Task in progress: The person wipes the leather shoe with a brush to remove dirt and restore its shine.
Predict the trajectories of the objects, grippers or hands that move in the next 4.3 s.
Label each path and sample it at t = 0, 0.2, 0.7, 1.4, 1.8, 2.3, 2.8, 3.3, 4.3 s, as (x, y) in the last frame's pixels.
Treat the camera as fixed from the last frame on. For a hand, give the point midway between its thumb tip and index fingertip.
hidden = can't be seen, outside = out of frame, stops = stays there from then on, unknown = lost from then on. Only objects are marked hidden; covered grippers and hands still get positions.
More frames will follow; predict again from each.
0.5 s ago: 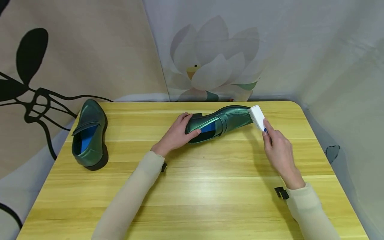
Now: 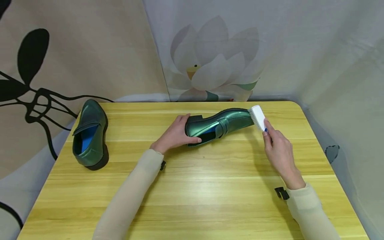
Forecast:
white shoe brush with blue handle: (260, 122) (264, 122) (243, 122) (266, 120) (266, 120) (259, 119) (271, 125) (251, 119) (270, 124)
left hand: (192, 126) (193, 126) (199, 128) (197, 130) stops
right hand: (261, 127) (264, 126) (246, 126) (266, 123) (267, 123) (260, 122) (271, 126) (251, 122) (271, 126)

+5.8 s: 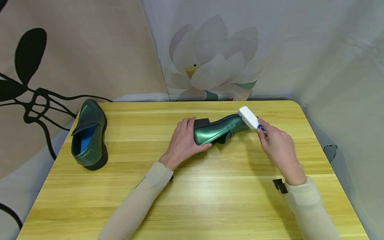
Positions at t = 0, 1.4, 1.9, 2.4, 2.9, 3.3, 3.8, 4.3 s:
white shoe brush with blue handle: (253, 121) (244, 123) (215, 126) (228, 126) (222, 128) (246, 123) (221, 132) (251, 125)
right hand: (253, 126) (245, 125) (219, 129) (231, 128) (225, 130) (246, 126) (226, 135) (253, 128)

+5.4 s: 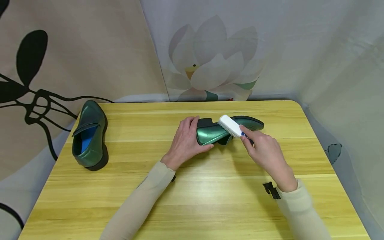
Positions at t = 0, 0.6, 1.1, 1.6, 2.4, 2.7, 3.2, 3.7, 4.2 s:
white shoe brush with blue handle: (235, 129) (220, 137) (220, 136) (229, 132) (236, 130) (250, 124) (233, 126) (251, 122) (219, 129)
right hand: (238, 132) (223, 140) (222, 140) (230, 136) (239, 134) (251, 128) (236, 130) (251, 125) (221, 132)

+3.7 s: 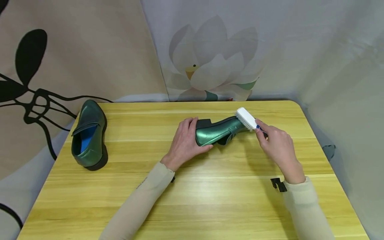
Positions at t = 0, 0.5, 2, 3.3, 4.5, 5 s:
white shoe brush with blue handle: (251, 122) (218, 129) (247, 124) (252, 124) (263, 124) (268, 124)
right hand: (251, 125) (221, 132) (248, 128) (253, 127) (266, 127) (269, 127)

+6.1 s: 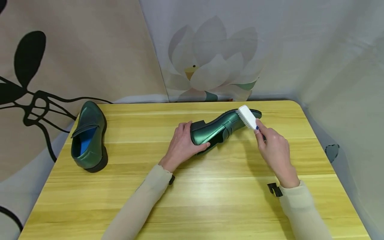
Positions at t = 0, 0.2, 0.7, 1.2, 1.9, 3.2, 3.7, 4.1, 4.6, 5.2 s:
green leather loafer: (223, 127) (222, 127) (221, 126) (221, 126) (217, 118) (212, 118) (212, 119) (209, 120) (175, 120) (148, 124)
white shoe brush with blue handle: (251, 121) (236, 126) (262, 118) (272, 120) (274, 116) (265, 121) (262, 122) (259, 123) (252, 123) (248, 123)
left hand: (197, 132) (196, 132) (196, 133) (196, 133) (192, 123) (211, 118) (207, 118) (202, 118) (166, 121) (139, 124)
right hand: (253, 126) (241, 129) (263, 122) (273, 123) (275, 120) (266, 125) (263, 125) (259, 126) (253, 126) (249, 125)

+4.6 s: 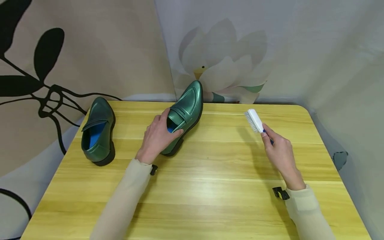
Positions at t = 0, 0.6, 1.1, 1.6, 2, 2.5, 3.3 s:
green leather loafer: (182, 119) (155, 122) (151, 123) stops
left hand: (173, 119) (147, 122) (145, 120) (146, 114) (114, 112) (93, 125) unknown

